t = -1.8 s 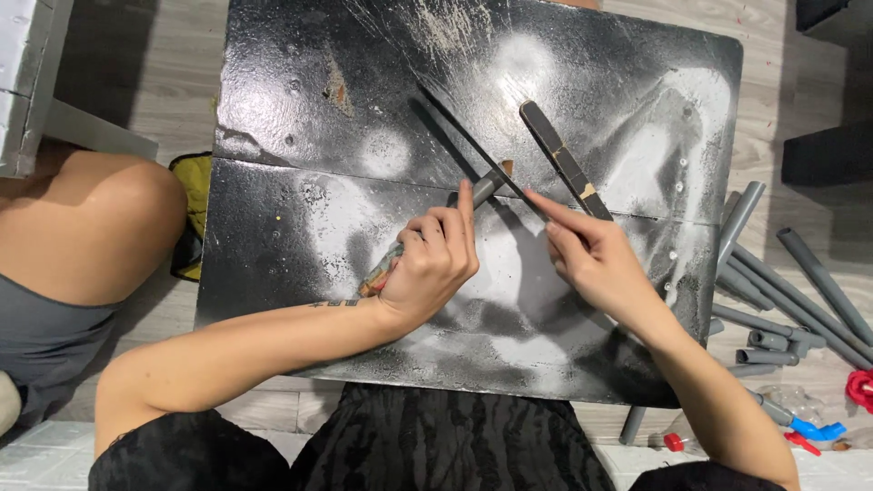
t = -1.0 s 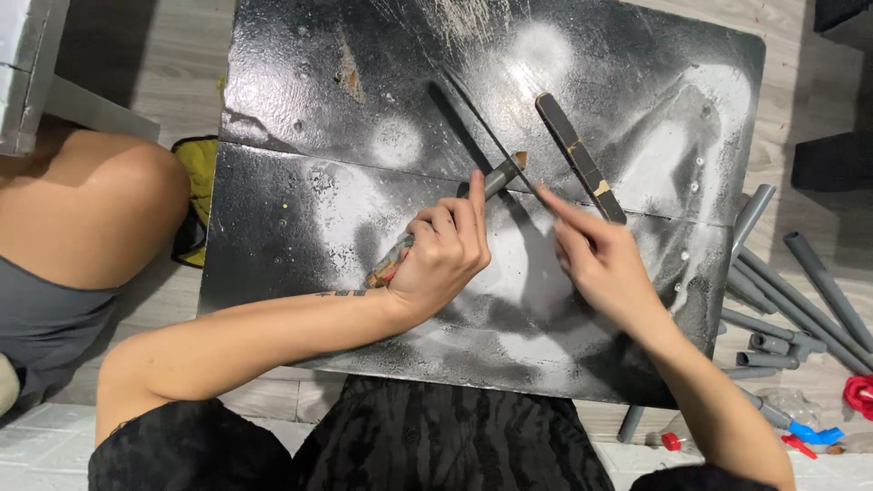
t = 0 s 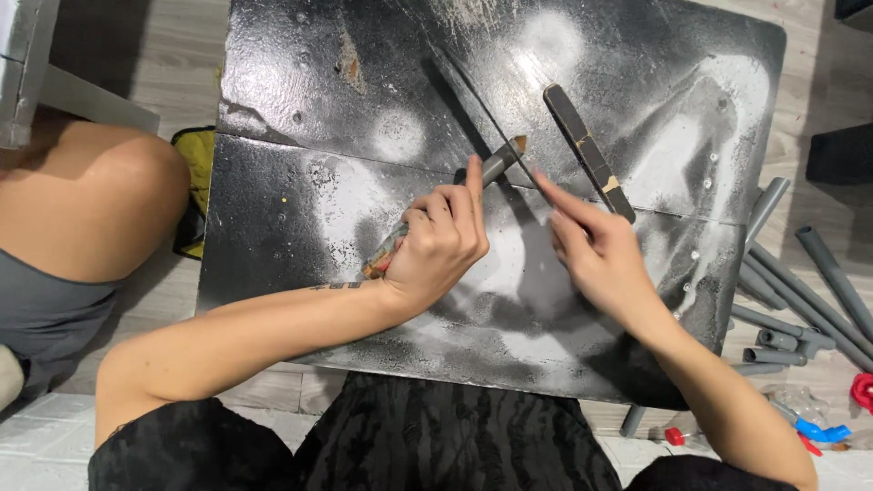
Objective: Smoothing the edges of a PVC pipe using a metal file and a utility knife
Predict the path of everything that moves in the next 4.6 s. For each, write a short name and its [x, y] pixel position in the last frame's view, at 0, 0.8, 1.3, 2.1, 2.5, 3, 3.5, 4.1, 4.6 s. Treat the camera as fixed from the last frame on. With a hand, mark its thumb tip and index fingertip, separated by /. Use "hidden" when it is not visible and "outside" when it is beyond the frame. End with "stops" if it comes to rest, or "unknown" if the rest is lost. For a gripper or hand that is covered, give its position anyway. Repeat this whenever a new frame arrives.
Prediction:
hacksaw blade with black taped ends: [511, 147] [506, 143] [522, 157] [508, 145] [505, 143] [512, 149] [516, 146] [547, 188] [548, 188]
right hand: [557, 216]/[536, 178] [550, 207]/[527, 170] [564, 236]/[542, 197] [548, 215]/[521, 171] [547, 208]/[522, 168] [553, 218]/[525, 175] [567, 227]/[546, 187] [597, 266]/[578, 225] [597, 265]/[575, 220]

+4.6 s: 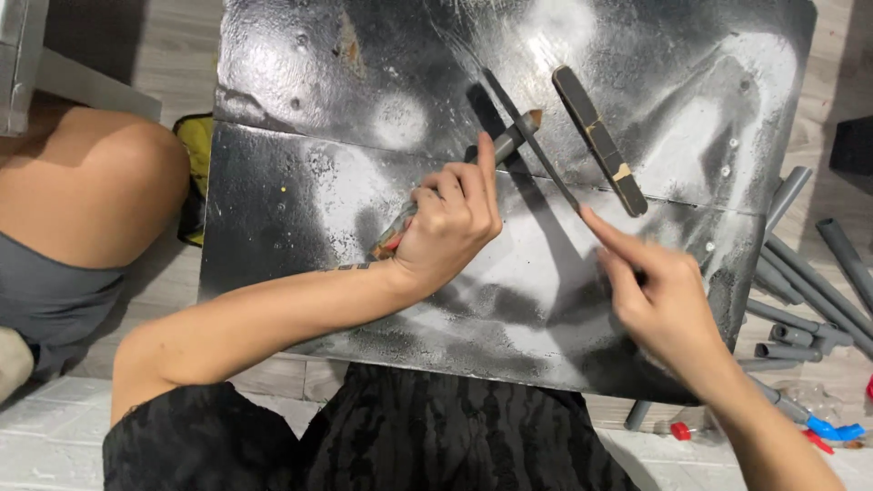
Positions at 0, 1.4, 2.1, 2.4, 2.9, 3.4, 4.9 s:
hacksaw blade with black taped ends: [557, 177] [544, 156] [526, 117] [529, 122] [525, 143] [531, 134] [586, 102]
left hand: [454, 177]/[487, 134] [456, 171]/[484, 131] [485, 180]/[491, 145] [491, 182]/[494, 144] [464, 188]/[478, 148] stops
right hand: [607, 258]/[584, 211] [594, 230]/[565, 185] [572, 207]/[548, 161] [567, 194]/[548, 148] [566, 207]/[563, 182] [576, 204]/[581, 204] [607, 213]/[597, 229]

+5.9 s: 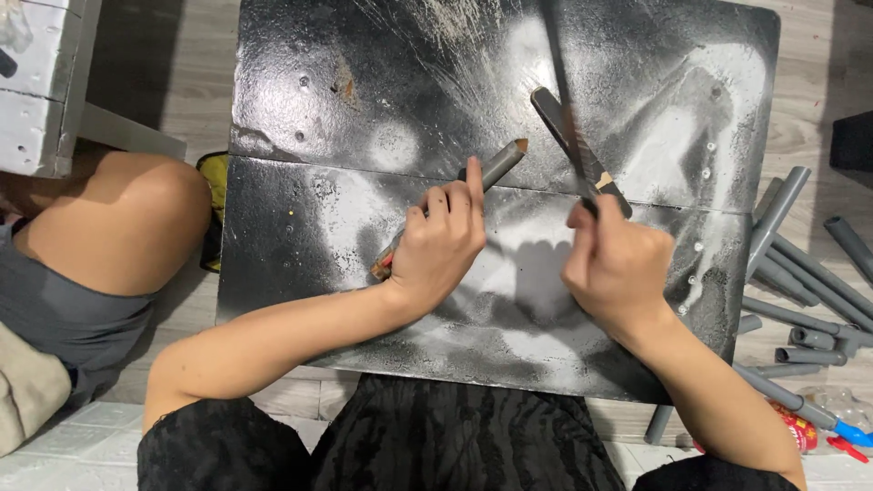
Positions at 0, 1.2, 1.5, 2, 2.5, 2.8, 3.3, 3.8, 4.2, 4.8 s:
hacksaw blade with black taped ends: [570, 120] [508, 119] [507, 126] [506, 128] [533, 115] [505, 125] [502, 125] [518, 150] [520, 156] [501, 138]
right hand: [585, 214]/[581, 230] [550, 203]/[566, 222] [546, 202]/[560, 214] [541, 203]/[555, 217] [563, 195]/[567, 210] [541, 202]/[559, 211] [542, 202]/[552, 199] [560, 223]/[577, 234] [565, 231]/[575, 242] [558, 210]/[567, 205]

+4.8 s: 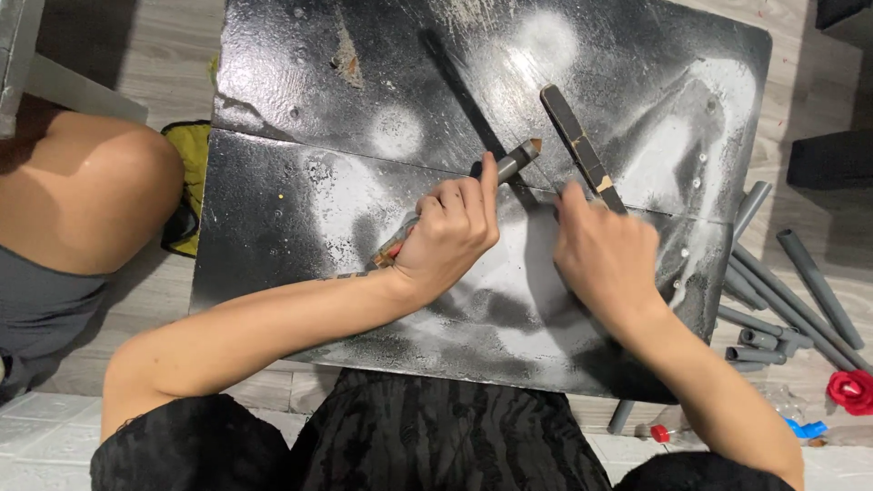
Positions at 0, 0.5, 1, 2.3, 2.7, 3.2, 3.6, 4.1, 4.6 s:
hacksaw blade with black taped ends: [511, 134] [526, 153] [543, 174] [533, 160] [513, 137] [534, 160] [511, 128] [517, 136] [521, 143]
left hand: [466, 194]/[486, 156] [464, 194]/[481, 158] [465, 192]/[480, 157] [458, 192]/[476, 157] [462, 192]/[481, 154] [462, 191]/[474, 157] [480, 202]/[482, 176] [480, 160]/[465, 184] [471, 165]/[473, 157]
right hand: [565, 210]/[573, 206] [577, 233]/[581, 230] [601, 263]/[608, 263] [586, 240]/[591, 238] [571, 216]/[577, 216] [589, 243]/[604, 247] [564, 208]/[578, 214] [581, 216]/[582, 214] [583, 219]/[587, 211]

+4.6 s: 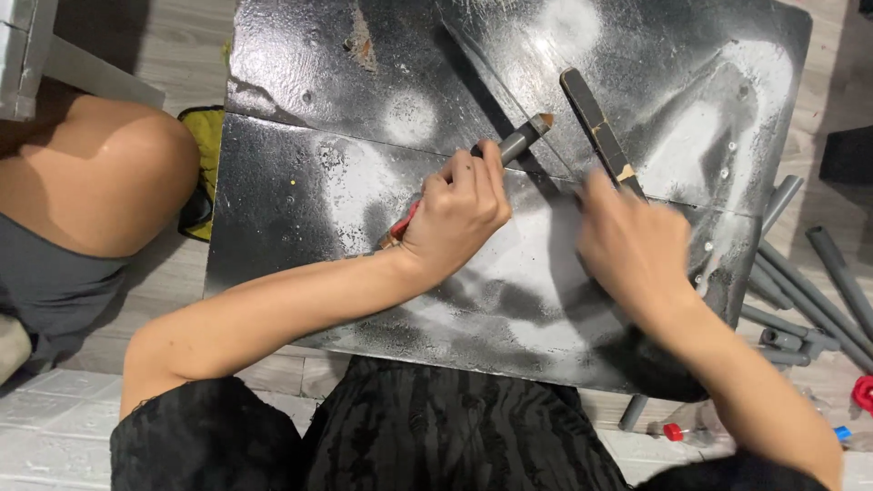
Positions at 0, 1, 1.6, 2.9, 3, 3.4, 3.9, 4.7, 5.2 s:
grey PVC pipe with red-handled valve: [467, 183] [462, 179] [461, 157] [455, 127] [456, 127] [457, 122] [452, 107] [462, 132] [458, 116]
hacksaw blade with black taped ends: [535, 130] [535, 135] [515, 89] [539, 91] [541, 100] [538, 79] [536, 84] [536, 80] [543, 84]
left hand: [482, 151]/[485, 143] [487, 165]/[473, 145] [486, 142]/[472, 120] [477, 129]/[445, 125] [479, 132]/[450, 130] [478, 128]/[445, 120] [476, 104]/[436, 124] [491, 122]/[442, 141] [486, 112]/[446, 129]
right hand: [598, 209]/[602, 201] [588, 205]/[595, 202] [560, 147]/[569, 153] [567, 162]/[582, 172] [570, 175]/[583, 187] [578, 153]/[591, 160] [592, 168]/[591, 165] [595, 157]/[587, 161] [593, 153]/[602, 159]

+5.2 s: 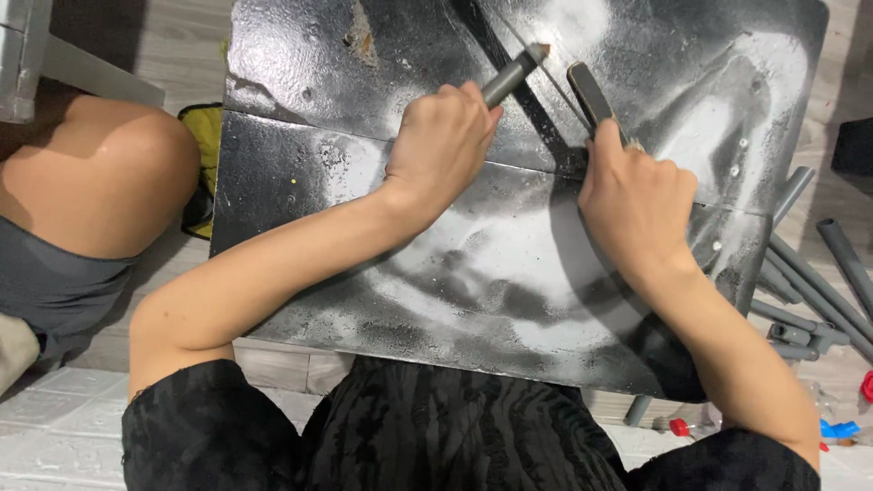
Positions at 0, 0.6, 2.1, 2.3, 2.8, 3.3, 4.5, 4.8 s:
grey PVC pipe with red-handled valve: [467, 115] [462, 118] [583, 227] [601, 225] [594, 231] [591, 233] [626, 219] [624, 295]
hacksaw blade with black taped ends: [554, 82] [662, 57] [644, 70] stops
left hand: [495, 111]/[454, 127] [484, 122]/[433, 101] [563, 263]/[542, 244] [567, 251]/[550, 228] [567, 266]/[549, 219] [559, 235]/[535, 218] [565, 248]/[561, 216] [586, 350]/[614, 317]
right hand: [604, 152]/[613, 158] [681, 130]/[694, 143] [523, 280]/[554, 205] [523, 258]/[573, 205] [540, 245]/[571, 216] [529, 249]/[566, 228] [551, 237]/[588, 205] [572, 356]/[610, 284]

